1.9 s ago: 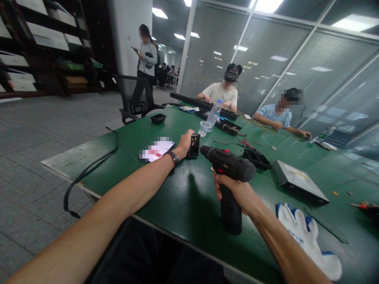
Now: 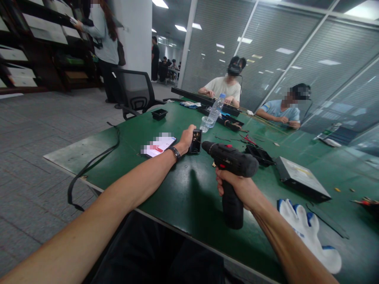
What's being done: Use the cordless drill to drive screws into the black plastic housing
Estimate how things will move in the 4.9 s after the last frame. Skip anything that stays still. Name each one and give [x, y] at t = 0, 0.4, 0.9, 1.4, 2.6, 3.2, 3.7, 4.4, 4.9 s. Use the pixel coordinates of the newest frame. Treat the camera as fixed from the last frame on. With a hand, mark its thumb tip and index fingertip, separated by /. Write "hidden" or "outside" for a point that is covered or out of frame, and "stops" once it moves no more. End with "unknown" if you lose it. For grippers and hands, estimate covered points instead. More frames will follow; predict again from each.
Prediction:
right hand: [214, 175]/[220, 180] [214, 175]/[219, 180] [214, 175]/[218, 178] [214, 175]/[218, 177] [214, 175]/[218, 177] [214, 175]/[218, 176] [215, 175]/[218, 177] [215, 175]/[218, 178] [216, 174]/[215, 174]

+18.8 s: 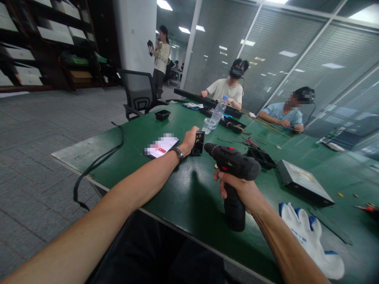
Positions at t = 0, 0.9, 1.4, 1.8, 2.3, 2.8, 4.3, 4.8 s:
right hand: [217, 175]/[216, 182] [217, 175]/[216, 181] [217, 176]/[217, 182] [217, 178]/[218, 182] [216, 177]/[219, 181] [215, 177]/[218, 181] [216, 172]/[225, 194] [214, 173]/[221, 189]

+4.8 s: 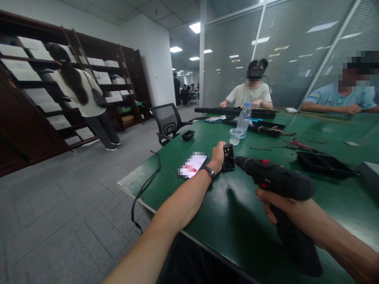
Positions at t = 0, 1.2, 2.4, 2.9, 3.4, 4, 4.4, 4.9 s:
right hand: [253, 190]/[267, 210] [256, 196]/[263, 198] [257, 195]/[261, 197] [256, 196]/[262, 196] [257, 195]/[261, 195] [258, 196]/[262, 196] [256, 195]/[263, 198] [258, 197]/[263, 199]

